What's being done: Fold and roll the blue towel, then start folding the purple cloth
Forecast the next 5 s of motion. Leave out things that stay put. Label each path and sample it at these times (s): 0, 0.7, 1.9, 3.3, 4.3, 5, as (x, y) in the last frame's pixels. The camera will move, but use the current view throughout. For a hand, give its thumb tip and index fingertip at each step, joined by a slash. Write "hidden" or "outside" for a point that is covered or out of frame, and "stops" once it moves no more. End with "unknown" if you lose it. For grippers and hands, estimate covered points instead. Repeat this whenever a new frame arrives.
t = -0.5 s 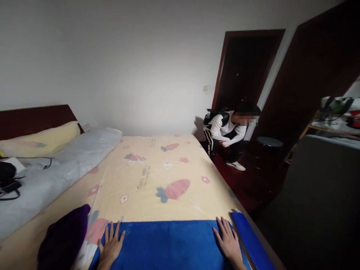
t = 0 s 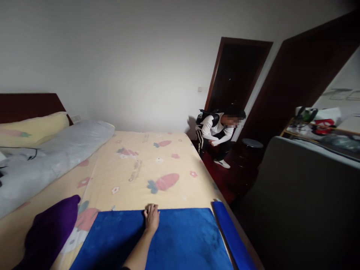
blue towel: (157, 241) (153, 237) (151, 210) (152, 200) (159, 253) (159, 254)
left hand: (157, 212)/(159, 207) (150, 185)/(149, 188) (106, 190)/(108, 179) (123, 173)/(120, 173) outside outside
right hand: (187, 247)/(186, 237) (185, 259)/(180, 250) (192, 178)/(190, 168) (182, 169)/(183, 171) outside outside

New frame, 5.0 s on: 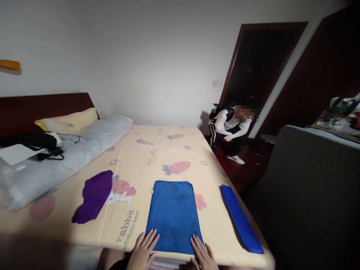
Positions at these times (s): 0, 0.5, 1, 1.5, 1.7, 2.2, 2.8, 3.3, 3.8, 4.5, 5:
blue towel: (174, 215) (174, 216) (174, 208) (174, 208) (174, 208) (174, 210) (173, 215) (174, 216) (173, 213) (173, 209) (173, 209)
left hand: (153, 252)/(160, 235) (141, 243)/(149, 241) (148, 222)/(149, 224) (156, 229)/(161, 226) (166, 236)/(171, 229) (143, 234)/(152, 226) (142, 233)/(147, 226) (152, 243)/(157, 232) (146, 229)/(152, 223) (150, 229)/(158, 219) (147, 224)/(155, 220)
right hand: (194, 257)/(191, 240) (202, 250)/(198, 245) (200, 227)/(199, 230) (184, 239)/(183, 228) (180, 239)/(175, 232) (202, 239)/(195, 230) (201, 236)/(198, 230) (196, 251)/(190, 237) (198, 235)/(194, 230) (194, 231)/(188, 221) (197, 228)/(192, 223)

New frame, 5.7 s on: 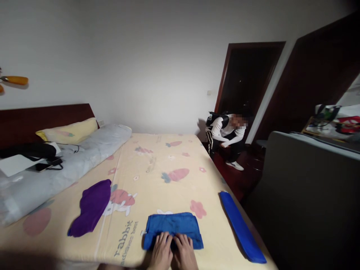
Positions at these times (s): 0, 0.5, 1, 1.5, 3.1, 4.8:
blue towel: (173, 229) (173, 230) (171, 235) (171, 234) (188, 220) (226, 220)
left hand: (165, 250)/(172, 236) (145, 247)/(154, 236) (149, 235)/(152, 226) (152, 245)/(160, 227) unknown
right hand: (176, 252)/(172, 238) (198, 245)/(191, 236) (191, 234)/(189, 227) (190, 242)/(185, 228) (194, 204)/(191, 195) unknown

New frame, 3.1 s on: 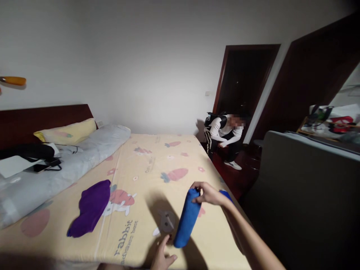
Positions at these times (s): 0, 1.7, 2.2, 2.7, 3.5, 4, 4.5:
blue towel: (187, 218) (224, 218) stops
purple cloth: (91, 207) (88, 202) (94, 186) (102, 166) (177, 225) (184, 228) (176, 226)

